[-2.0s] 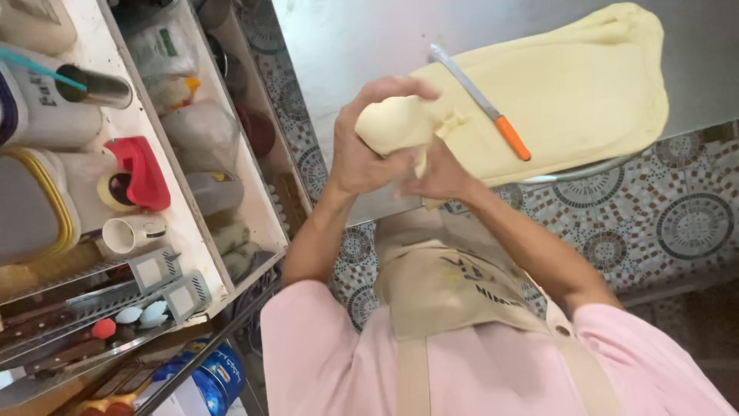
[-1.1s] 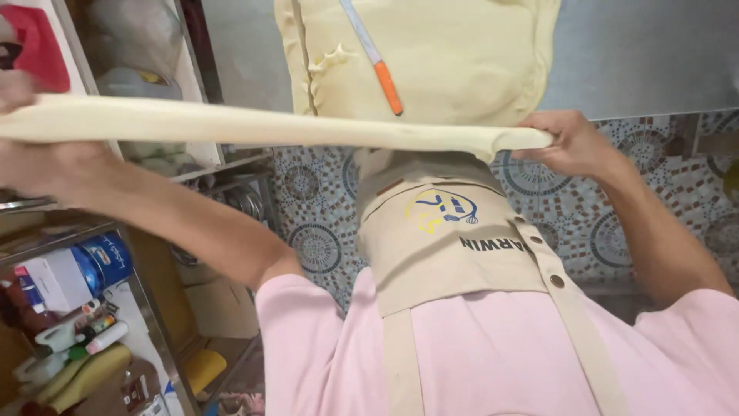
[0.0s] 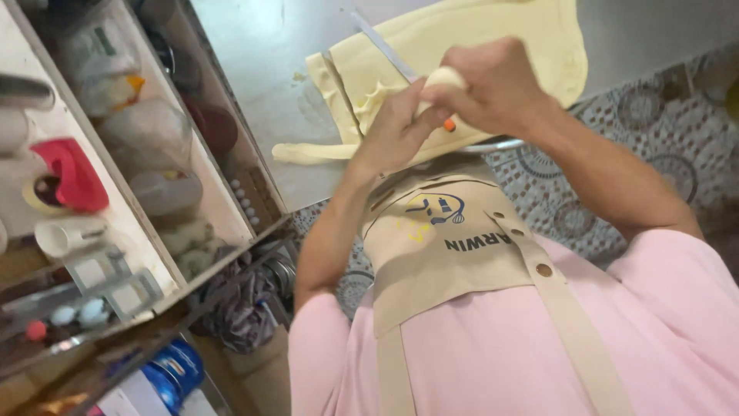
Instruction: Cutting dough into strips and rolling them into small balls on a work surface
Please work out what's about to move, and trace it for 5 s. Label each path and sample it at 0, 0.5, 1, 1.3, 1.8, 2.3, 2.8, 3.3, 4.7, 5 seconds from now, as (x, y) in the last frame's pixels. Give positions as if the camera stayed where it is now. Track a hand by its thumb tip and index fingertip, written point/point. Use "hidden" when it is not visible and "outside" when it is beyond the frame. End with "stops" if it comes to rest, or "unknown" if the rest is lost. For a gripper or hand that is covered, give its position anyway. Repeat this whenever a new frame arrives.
long dough rope: (346, 151) (327, 127) (346, 118) (329, 118) (316, 129) (315, 120) (319, 128) (328, 135) (330, 135) (318, 118)
small dough ball: hidden hidden (420, 2) hidden hidden hidden (269, 18) (269, 18) hidden hidden
left hand: (447, 104)/(447, 103) (395, 131)/(400, 131) (383, 122)/(361, 100) (393, 123)/(342, 69) (384, 125)/(387, 149) (341, 129)/(294, 119) (349, 134)/(293, 115) (356, 154)/(290, 142) (339, 162)/(341, 156) (337, 114)/(326, 111)
right hand: (425, 88)/(453, 89) (371, 164)/(356, 131) (394, 27)/(421, 4) (375, 109)/(379, 101) (347, 96)/(381, 102) outside outside outside (302, 8)/(306, 13) outside

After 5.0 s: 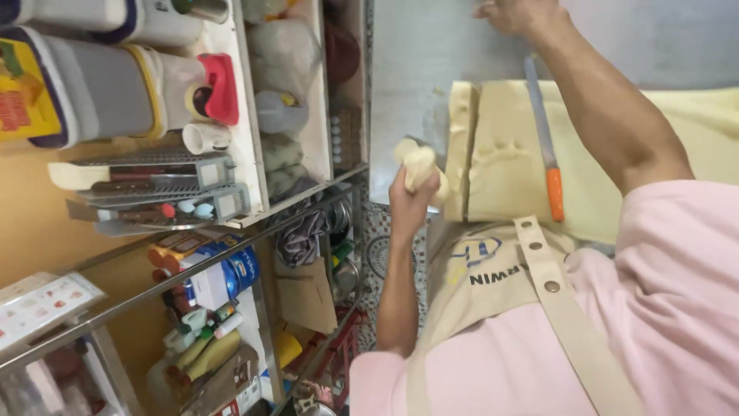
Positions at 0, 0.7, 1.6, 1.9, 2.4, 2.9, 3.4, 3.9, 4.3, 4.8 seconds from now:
long dough rope: (420, 169) (435, 208) (418, 177) (423, 187) (472, 201) (475, 162) (491, 195) (479, 179) (513, 202) (526, 203)
left hand: (437, 176)/(431, 163) (476, 206)/(487, 208) (435, 198)/(373, 154) (449, 208)/(428, 176) (502, 208)/(518, 235) (491, 171)/(449, 121) (538, 208)/(555, 210) (525, 180)/(536, 168) (530, 206)/(531, 202) (538, 177)/(551, 177)
right hand: (475, 12)/(489, 7) (448, 195)/(462, 207) unknown

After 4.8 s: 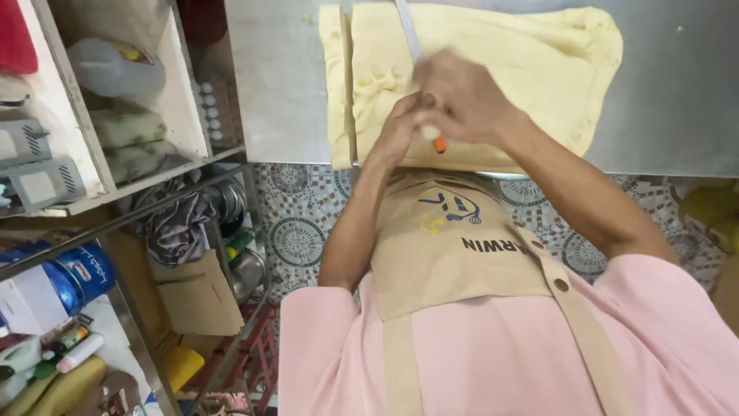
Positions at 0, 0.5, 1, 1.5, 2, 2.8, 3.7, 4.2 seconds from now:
long dough rope: (430, 125) (407, 108) (472, 163) (473, 115) (481, 155) (519, 165) (520, 174) (493, 126)
left hand: (438, 97)/(450, 98) (422, 87)/(390, 36) (472, 142)/(477, 150) (483, 118)/(473, 89) (498, 153)/(495, 144) (531, 169)/(525, 156) (519, 155)/(510, 152) (503, 125)/(501, 124)
right hand: (431, 89)/(426, 71) (429, 59)/(444, 32) (461, 90)/(477, 105) (469, 103)/(484, 82) (490, 64)/(520, 40) (511, 59)/(518, 52) (485, 58)/(506, 65) (490, 123)/(484, 105)

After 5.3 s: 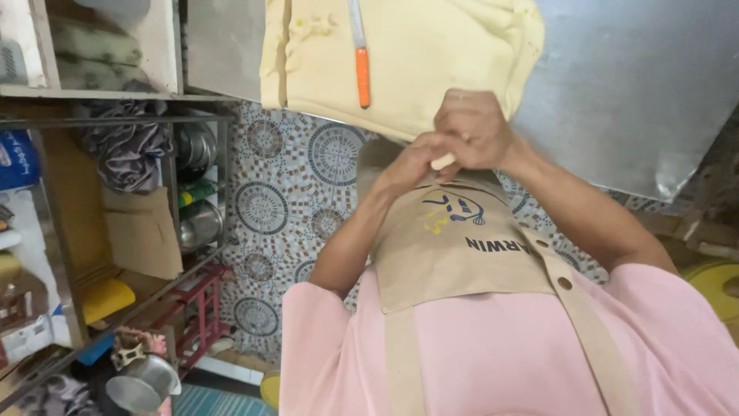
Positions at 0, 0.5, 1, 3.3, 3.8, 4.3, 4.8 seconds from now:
orange-handled knife: (359, 39) (359, 39) (359, 39) (246, 71) (319, 90) (366, 15) (366, 15)
wide dough strip: (274, 52) (274, 52) (309, 37) hidden (245, 45) (215, 45) (364, 85)
left hand: (454, 144)/(456, 168) (396, 63)/(388, 11) outside unknown
right hand: (427, 132)/(442, 140) (368, 115)/(382, 29) (416, 116)/(428, 97) (268, 131)/(272, 90) (339, 150)/(348, 118) (427, 72)/(435, 76) (348, 106)/(355, 51)

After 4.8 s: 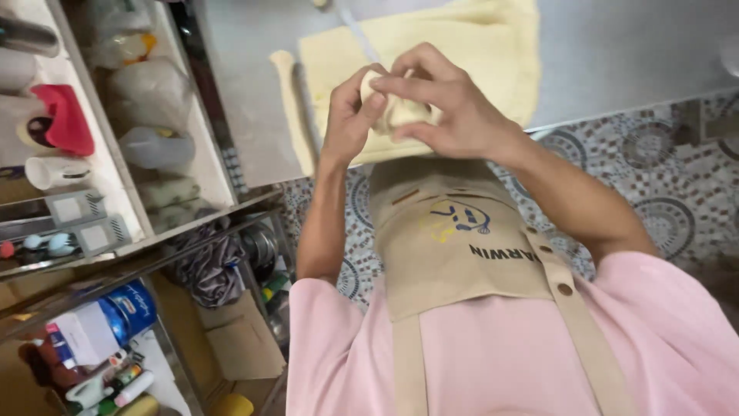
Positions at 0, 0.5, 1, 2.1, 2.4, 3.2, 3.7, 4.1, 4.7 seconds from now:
wide dough strip: (398, 106) (446, 118) (412, 93) (452, 95) (450, 115) (449, 118) (411, 100) (398, 102) (418, 138)
left hand: (381, 95)/(392, 87) (453, 104)/(453, 99) (430, 102)/(394, 50) (455, 102)/(458, 86) (456, 119)/(462, 110) (438, 100)/(437, 92) (418, 86)/(430, 100) (406, 90)/(397, 83) (415, 108)/(426, 115)
right hand: (394, 128)/(384, 80) (446, 88)/(437, 80) (419, 75)/(425, 31) (426, 85)/(425, 79) (437, 35)/(451, 44) (425, 26)/(453, 32) (394, 83)/(399, 73) (411, 37)/outside (391, 90)/(412, 95)

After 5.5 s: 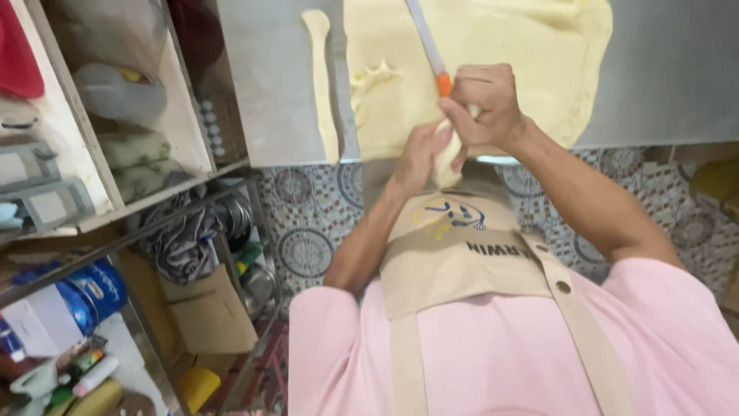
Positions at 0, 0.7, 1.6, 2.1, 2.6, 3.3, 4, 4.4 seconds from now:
wide dough strip: (448, 156) (444, 164) (460, 142) (446, 122) (440, 152) hidden hidden hidden
thin dough strip: (322, 87) (322, 87) (322, 87) (322, 87) (322, 87) (343, 88) (524, 105) (488, 133)
left hand: (453, 132)/(458, 153) (458, 129)/(466, 144) (468, 135)/(470, 149) (457, 122)/(444, 80) (436, 150)/(430, 136) (352, 74)/(361, 50) (529, 116)/(522, 123) (488, 128)/(489, 132)
right hand: (445, 93)/(456, 111) (437, 125)/(445, 125) (459, 100)/(472, 115) (442, 117)/(443, 92) (447, 48)/(471, 48) (404, 104)/(407, 39) (532, 89)/(544, 74) (489, 58)/(523, 66)

